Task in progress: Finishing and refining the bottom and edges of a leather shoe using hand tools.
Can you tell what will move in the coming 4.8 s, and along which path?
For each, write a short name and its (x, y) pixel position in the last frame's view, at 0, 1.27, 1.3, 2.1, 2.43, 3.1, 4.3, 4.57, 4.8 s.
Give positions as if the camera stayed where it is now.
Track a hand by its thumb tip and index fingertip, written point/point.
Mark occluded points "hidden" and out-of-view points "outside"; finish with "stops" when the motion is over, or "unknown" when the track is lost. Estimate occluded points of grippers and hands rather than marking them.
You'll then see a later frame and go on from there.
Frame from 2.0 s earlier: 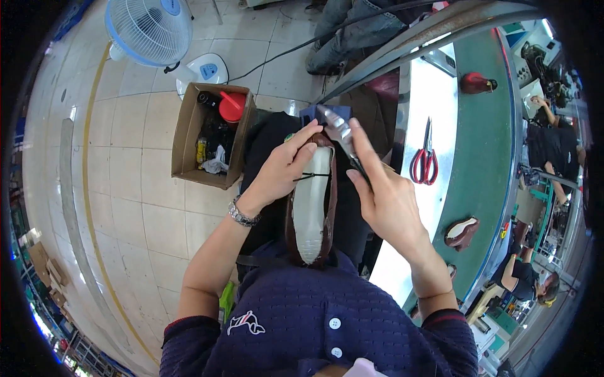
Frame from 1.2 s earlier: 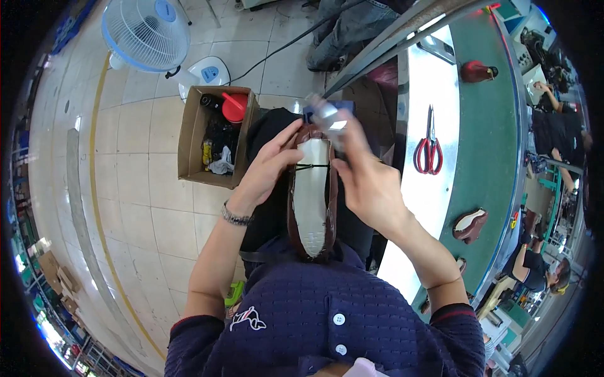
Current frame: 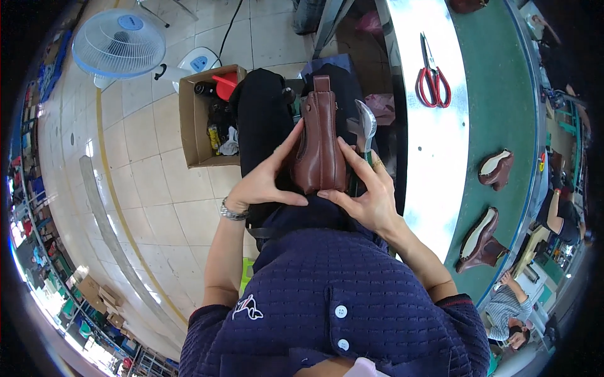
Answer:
brown leather boot with white insole: (320, 143) (317, 143) (317, 142) (250, 149) (288, 143) (294, 139) (284, 140) stops
green-handled lasting pliers: (367, 141) (367, 140) (367, 140) (433, 162) stops
red-handled scissors: (430, 75) (430, 75) (430, 75) (431, 73) (428, 89) (330, 171) (430, 75) stops
thin black tie band: hidden hidden hidden (214, 129) (274, 103) (286, 106) (212, 140) (113, 139) hidden
left hand: (306, 205)/(300, 122) (310, 198)/(294, 113) (312, 207)/(295, 119) (236, 161)/(238, 141) (294, 132)/(282, 116) (278, 163)/(274, 174) (214, 116)/(209, 113) (122, 128)/(117, 119) (168, 121)/(146, 121)
right hand: (323, 195)/(340, 139) (324, 189)/(340, 139) (326, 189)/(342, 139) (432, 91)/(442, 85) (428, 95)/(420, 98) (350, 168)/(334, 202) (427, 87)/(437, 85) (429, 91)/(441, 86) (440, 119)/(455, 114)

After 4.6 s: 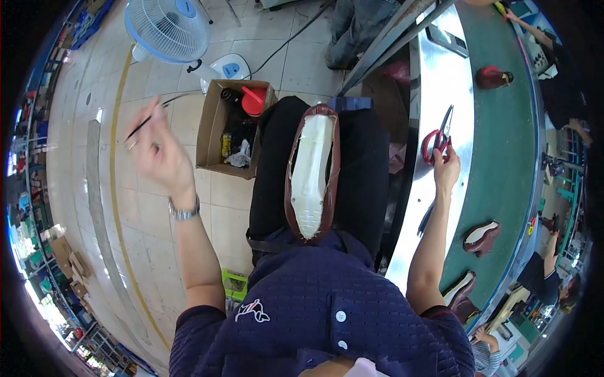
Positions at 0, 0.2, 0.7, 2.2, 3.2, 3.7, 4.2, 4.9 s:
brown leather boot with white insole: (312, 173) (312, 173) (372, 148) (382, 126) (380, 126) (373, 123) (373, 126) (368, 122)
green-handled lasting pliers: (425, 219) (425, 219) (447, 202) (439, 138) (446, 125) (437, 120) (421, 127) (386, 111)
left hand: (161, 114)/(157, 102) (197, 119)/(174, 112) (385, 159)/(388, 132) (371, 148)/(383, 109) (375, 143)/(384, 109) (381, 144)/(384, 117) (362, 138)/(363, 109) (364, 140)/(369, 116)
right hand: (437, 150)/(449, 147) (441, 177)/(456, 174) (434, 203)/(442, 200) (405, 163)/(413, 129) (410, 138)/(418, 106) (403, 139)/(415, 106) (408, 150)/(415, 110) (402, 154)/(396, 110)

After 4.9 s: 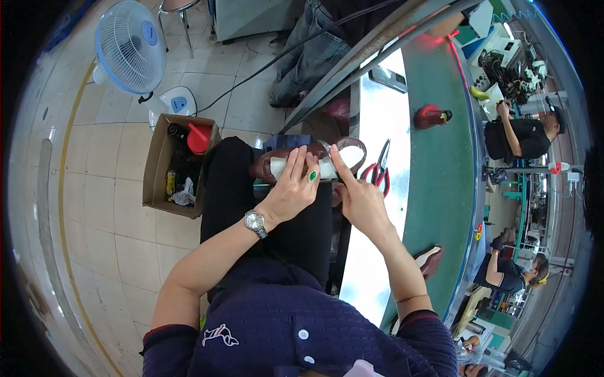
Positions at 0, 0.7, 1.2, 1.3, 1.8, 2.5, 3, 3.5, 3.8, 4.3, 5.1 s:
brown leather boot with white insole: (311, 162) (308, 163) (305, 162) (303, 162) (309, 179) (271, 207) (263, 213) stops
green-handled lasting pliers: (331, 158) (320, 153) (307, 161) (305, 156) (351, 153) (273, 232) (274, 214) (262, 180) (256, 191) (247, 200) (243, 219)
left hand: (308, 178)/(312, 155) (287, 179)/(290, 152) (283, 187)/(277, 140) (282, 188)/(272, 138) (278, 192)/(273, 129) (242, 196)/(264, 189) (256, 194)/(258, 172) (262, 201)/(263, 179) (264, 206)/(262, 176) (244, 214)/(253, 195) (237, 225)/(253, 205)
right hand: (343, 188)/(337, 149) (327, 186)/(322, 145) (315, 182)/(317, 141) (312, 185)/(311, 140) (351, 171)/(362, 129) (311, 245)/(262, 228) (302, 230)/(258, 201) (289, 199)/(259, 174) (294, 204)/(248, 184) (294, 215)/(244, 195) (285, 231)/(241, 212)

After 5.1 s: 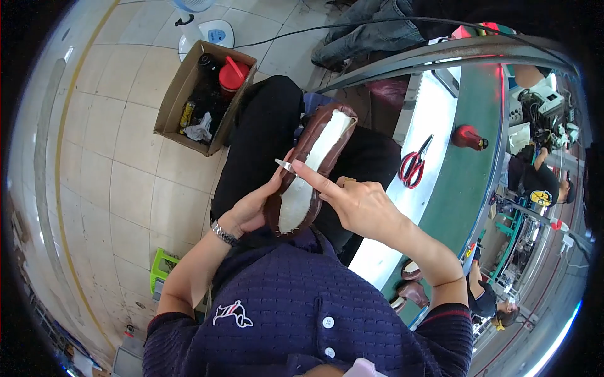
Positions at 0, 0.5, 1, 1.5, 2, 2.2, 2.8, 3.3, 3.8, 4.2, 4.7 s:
brown leather boot with white insole: (311, 170) (312, 169) (313, 169) (307, 167) (308, 172) (316, 172) (340, 166) (364, 170) (360, 168) (361, 168) (356, 173)
green-handled lasting pliers: (294, 171) (302, 208) (302, 208) (300, 208) (315, 124) (374, 157) (373, 189) (384, 194) (402, 211) (397, 222) (369, 194)
left hand: (282, 176)/(296, 158) (296, 219)/(291, 165) (294, 228)/(300, 211) (289, 226)/(294, 217) (324, 168)/(309, 130) (332, 186)/(326, 140) (337, 206)/(332, 155) (347, 204)/(360, 162) (340, 206)/(354, 162) stops
right hand: (333, 196)/(299, 163) (330, 223)/(284, 203) (322, 224)/(283, 208) (320, 228)/(286, 202) (343, 163)/(326, 116) (366, 176)/(385, 133) (365, 199)/(366, 176) (387, 227)/(390, 184) (398, 240)/(436, 219) (392, 242)/(407, 227) (378, 236)/(385, 194)

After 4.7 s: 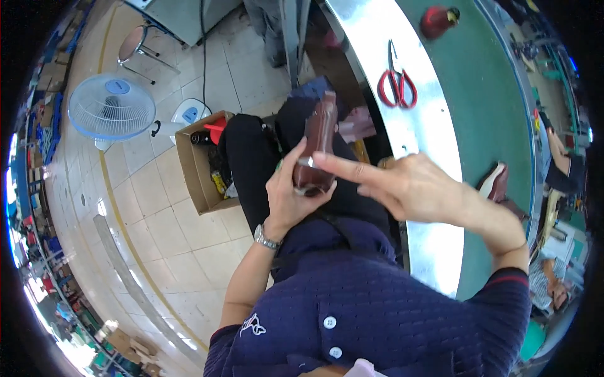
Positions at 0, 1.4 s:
brown leather boot with white insole: (318, 144) (308, 167)
green-handled lasting pliers: (315, 163) (338, 186)
left hand: (331, 183)/(305, 141) (328, 207)/(290, 167)
right hand: (368, 191)/(326, 152) (334, 198)/(364, 199)

